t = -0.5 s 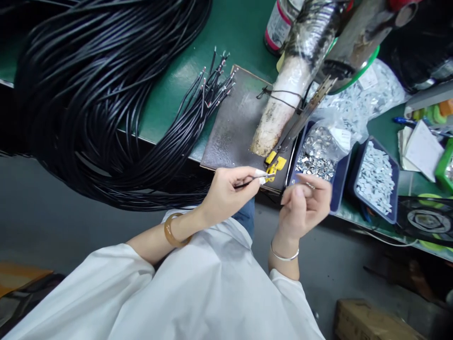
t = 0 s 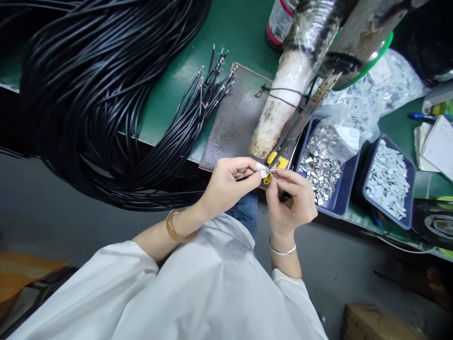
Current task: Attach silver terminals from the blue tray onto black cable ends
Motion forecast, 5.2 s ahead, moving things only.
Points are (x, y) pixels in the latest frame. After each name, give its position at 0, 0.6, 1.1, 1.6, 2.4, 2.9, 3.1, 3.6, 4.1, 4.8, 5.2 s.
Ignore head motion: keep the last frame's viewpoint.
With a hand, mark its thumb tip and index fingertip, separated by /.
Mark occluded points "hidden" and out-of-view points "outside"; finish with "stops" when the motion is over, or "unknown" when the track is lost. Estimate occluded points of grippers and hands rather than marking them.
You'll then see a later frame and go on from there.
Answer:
black cable: (244, 177) (246, 176) (244, 177) (233, 212) hidden hidden hidden hidden hidden hidden hidden
black cable: hidden hidden hidden hidden (190, 125) (191, 109) (167, 80) (244, 191) (242, 191) stops
small silver terminal: hidden hidden hidden hidden hidden (302, 170) (303, 171) (280, 185) (270, 186) (267, 186) (283, 178)
thin silver solder wire: hidden hidden hidden (325, 142) (323, 127) (324, 125) (323, 126) hidden hidden hidden hidden
left hand: (268, 175)/(269, 176) (268, 175)/(269, 177) (269, 179)/(268, 181) (250, 215)/(251, 212) (198, 130)/(196, 121) (189, 112)/(188, 117) (184, 107)/(177, 108) (272, 193)/(269, 192) (267, 194)/(267, 196) (264, 193)/(251, 207) (266, 192)/(262, 196)
right hand: (271, 180)/(273, 183) (271, 182)/(274, 183) (271, 183)/(273, 186) (322, 188)/(325, 187) (305, 176)/(305, 178) (305, 177)/(306, 180) (306, 176)/(306, 180) (282, 192)/(283, 193) (270, 191)/(270, 190) (267, 190)/(268, 189) (285, 186)/(284, 185)

